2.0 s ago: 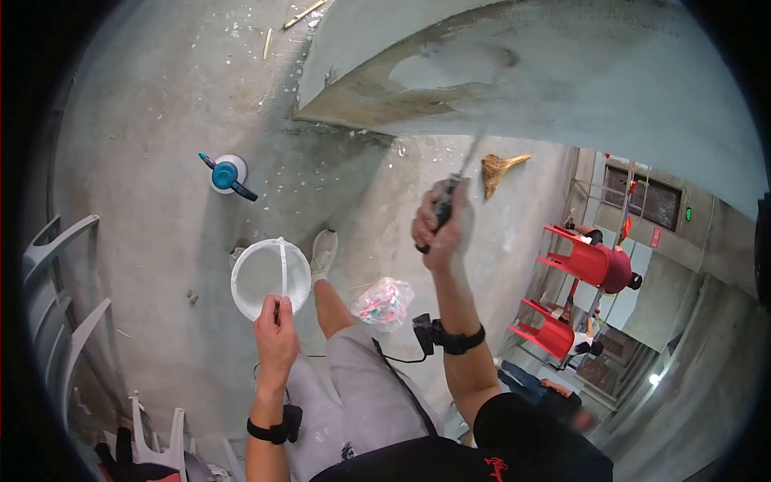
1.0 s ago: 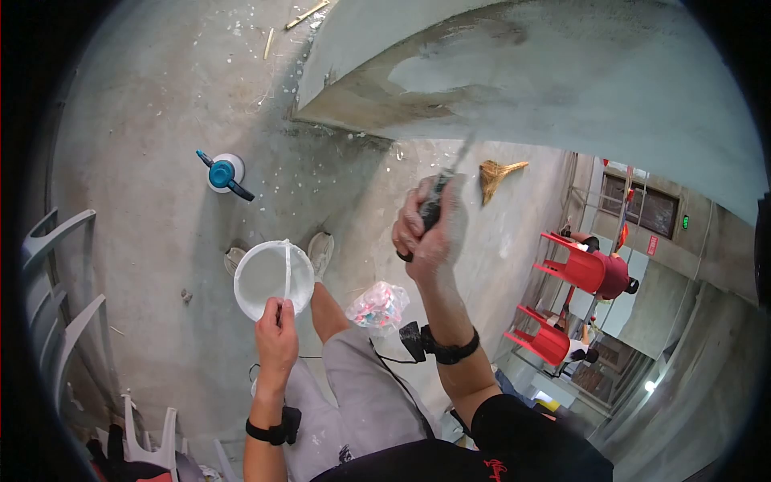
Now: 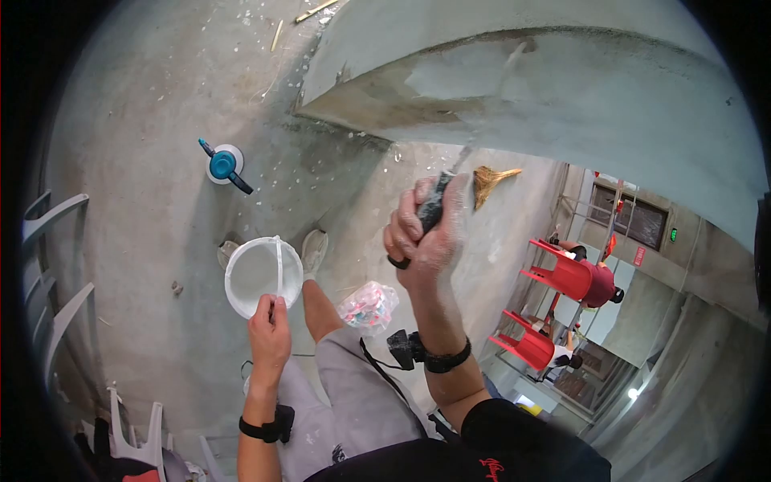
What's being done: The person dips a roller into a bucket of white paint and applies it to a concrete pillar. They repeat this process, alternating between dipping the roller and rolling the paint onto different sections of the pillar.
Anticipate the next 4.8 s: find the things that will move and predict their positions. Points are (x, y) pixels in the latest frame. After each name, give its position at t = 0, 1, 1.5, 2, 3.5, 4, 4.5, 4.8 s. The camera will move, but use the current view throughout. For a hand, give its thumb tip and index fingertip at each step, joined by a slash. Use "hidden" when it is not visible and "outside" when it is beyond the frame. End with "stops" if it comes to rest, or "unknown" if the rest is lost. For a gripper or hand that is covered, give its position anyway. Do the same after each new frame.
white plastic paint bucket: (264, 277) (253, 279) (245, 279) (240, 276) (257, 275) (261, 277) (256, 285) (251, 286)
paint roller with black handle: (459, 161) (581, 175) (485, 135) (444, 153) (512, 157) (605, 152) (549, 161) (448, 148)
left hand: (279, 300)/(279, 310) (265, 302)/(267, 310) (256, 301)/(259, 309) (251, 300)/(254, 308) (265, 298)/(266, 308) (270, 301)/(270, 311) (267, 311)/(266, 320) (263, 310)/(264, 316)
right hand: (459, 178)/(419, 196) (578, 218)/(523, 230) (485, 164)/(423, 178) (442, 172)/(400, 196) (512, 187)/(463, 203) (601, 180)/(543, 184) (548, 191)/(495, 208) (457, 163)/(415, 180)

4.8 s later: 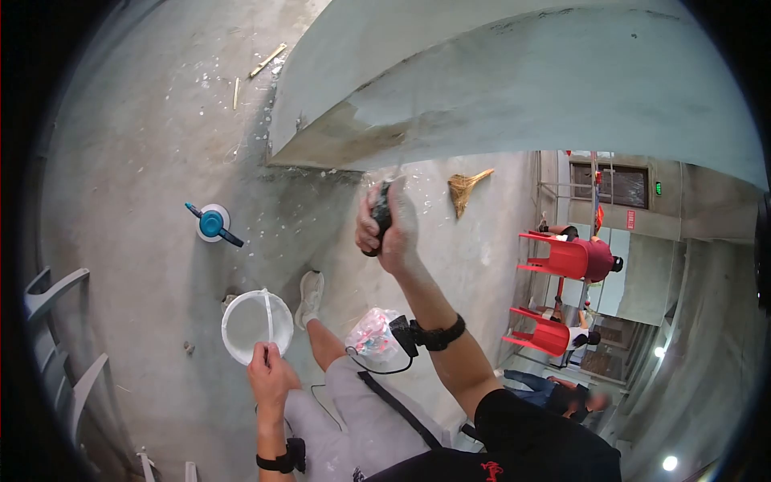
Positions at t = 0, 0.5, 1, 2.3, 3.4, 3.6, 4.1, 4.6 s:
white plastic paint bucket: (257, 327) (258, 327) (262, 324) (273, 318) (290, 312) (290, 311) (291, 307) (280, 309)
paint roller with black handle: (395, 169) (360, 179) (323, 182) (319, 184) (365, 189) (406, 189) (359, 187) (345, 185)
left hand: (272, 345)/(274, 352) (268, 347)/(270, 354) (268, 346)/(268, 355) (280, 341)/(278, 350) (298, 334)/(297, 343) unknown
right hand: (405, 179)/(374, 203) (361, 196)/(344, 219) (324, 199)/(316, 222) (319, 199)/(307, 220) (366, 201)/(358, 222) (411, 197)/(395, 218) (360, 200)/(354, 221) (345, 199)/(338, 220)

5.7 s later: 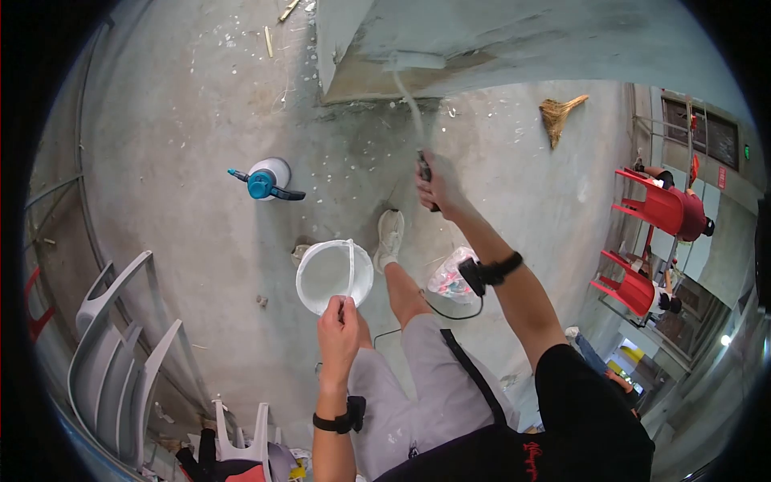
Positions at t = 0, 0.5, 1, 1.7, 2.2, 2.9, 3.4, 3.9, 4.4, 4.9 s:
white plastic paint bucket: (335, 276) (343, 271) (349, 277) (332, 260) (329, 268) (336, 277) (329, 273) (340, 287) (332, 270) (331, 273)
paint roller with black handle: (419, 133) (406, 128) (461, 151) (384, 281) (374, 290) (383, 277) (377, 284) (385, 285) (383, 257) (378, 264)
left hand: (349, 300)/(349, 308) (358, 298)/(359, 307) (363, 298)/(362, 305) (356, 279)/(356, 284) (352, 286)/(351, 289) (357, 290)/(359, 297) (355, 279)/(356, 287) (368, 281)/(367, 287) (365, 283)/(364, 290) (363, 277)/(362, 284)
right hand: (428, 144)/(420, 172) (410, 135)/(406, 162) (474, 165)/(467, 196) (407, 295)/(418, 301) (391, 303)/(397, 294) (409, 287)/(401, 271) (402, 296)/(392, 276) (383, 287)/(394, 284) (394, 271)/(410, 263) (391, 273)/(405, 271)

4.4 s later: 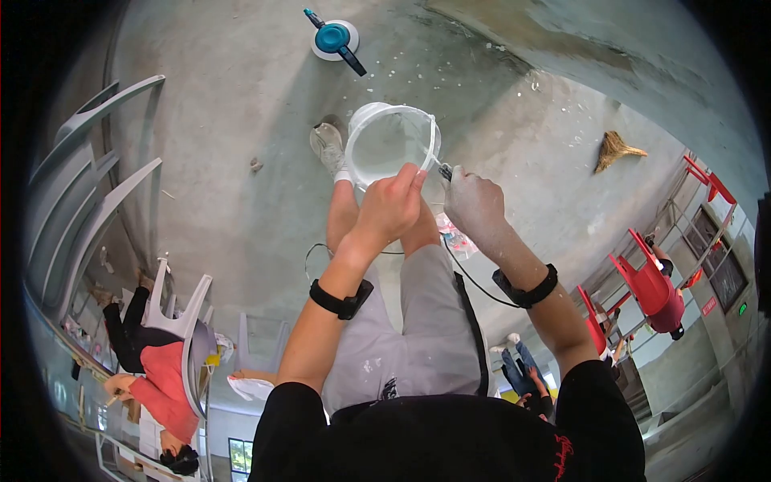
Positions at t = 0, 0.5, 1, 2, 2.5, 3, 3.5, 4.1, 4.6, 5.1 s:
white plastic paint bucket: (392, 146) (388, 148) (397, 142) (397, 135) (393, 142) (409, 136) (413, 133) (397, 118) (387, 111) (388, 120)
paint roller with black handle: (438, 165) (427, 170) (435, 174) (430, 178) (429, 174) (443, 169) (456, 163) (481, 174) (510, 144) (538, 68)
left hand: (423, 177)/(414, 185) (423, 170)/(415, 178) (430, 165)/(423, 170) (429, 156)/(419, 165) (423, 160)/(417, 167) (441, 161)/(432, 168) (442, 152)/(431, 161) (409, 122)/(407, 136) (388, 114)/(392, 129) (388, 123)/(392, 140)
right hand: (445, 185)/(461, 186) (438, 185)/(449, 192) (438, 185)/(453, 194) (432, 189)/(448, 193) (445, 172)/(437, 197) (447, 185)/(461, 187) (472, 192)/(486, 199) (502, 213)/(515, 217) (519, 177)/(520, 190) (526, 84)/(518, 94)

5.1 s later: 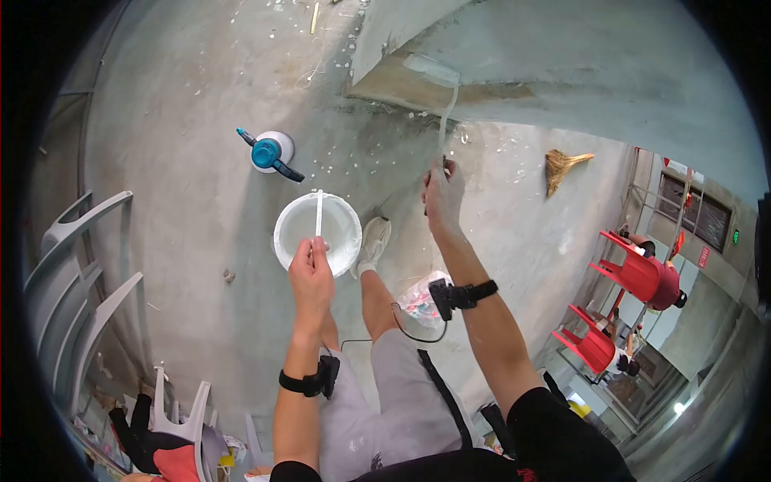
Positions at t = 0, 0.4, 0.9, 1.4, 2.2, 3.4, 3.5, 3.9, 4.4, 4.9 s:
white plastic paint bucket: (317, 234) (310, 232) (295, 228) (298, 238) (307, 235) (329, 256) (330, 256) (336, 253) stops
paint roller with black handle: (442, 135) (418, 129) (481, 149) (405, 128) (442, 138) (467, 141) (479, 141) (421, 130) (496, 152) (456, 140)
left hand: (317, 238)/(325, 250) (313, 239)/(321, 252) (300, 237)/(309, 251) (305, 245)/(313, 259) (316, 246)/(322, 260) (334, 268)/(336, 280) (335, 268)/(338, 280) stops
right hand: (434, 156)/(431, 167) (415, 145)/(413, 156) (478, 167)/(469, 178) (404, 142)/(405, 151) (447, 149)/(432, 167) (461, 160)/(443, 169) (474, 162)/(454, 171) (416, 145)/(403, 157) (492, 171)/(475, 175) (454, 156)/(443, 164)

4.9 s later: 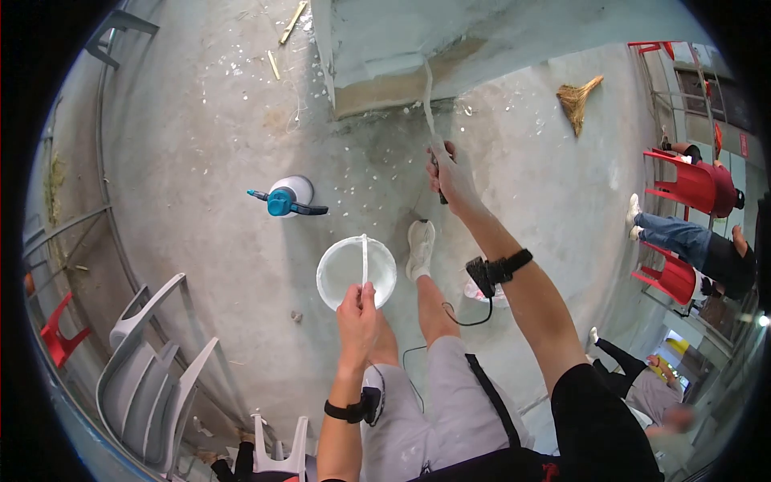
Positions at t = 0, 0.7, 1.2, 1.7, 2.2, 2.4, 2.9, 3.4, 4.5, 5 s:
white plastic paint bucket: (357, 272) (349, 270) (366, 267) (388, 263) (390, 261) (395, 256) (395, 255) (396, 255) (373, 252) (368, 257)
paint roller with black handle: (430, 123) (562, 105) (499, 112) (510, 113) (509, 118) (523, 117) (517, 116) (492, 119) (458, 122) (439, 120)
left hand: (367, 285)/(368, 298) (363, 282)/(368, 294) (379, 279)/(379, 290) (402, 277)/(400, 289) (405, 272)/(400, 287) (409, 270)/(404, 285) unknown
right hand: (434, 139)/(430, 152) (568, 136)/(543, 144) (508, 131)/(493, 145) (519, 130)/(506, 143) (517, 135)/(505, 148) (528, 132)/(517, 145) (521, 132)/(512, 147) (497, 131)/(490, 147) (464, 133)/(459, 149) (444, 127)/(442, 140)

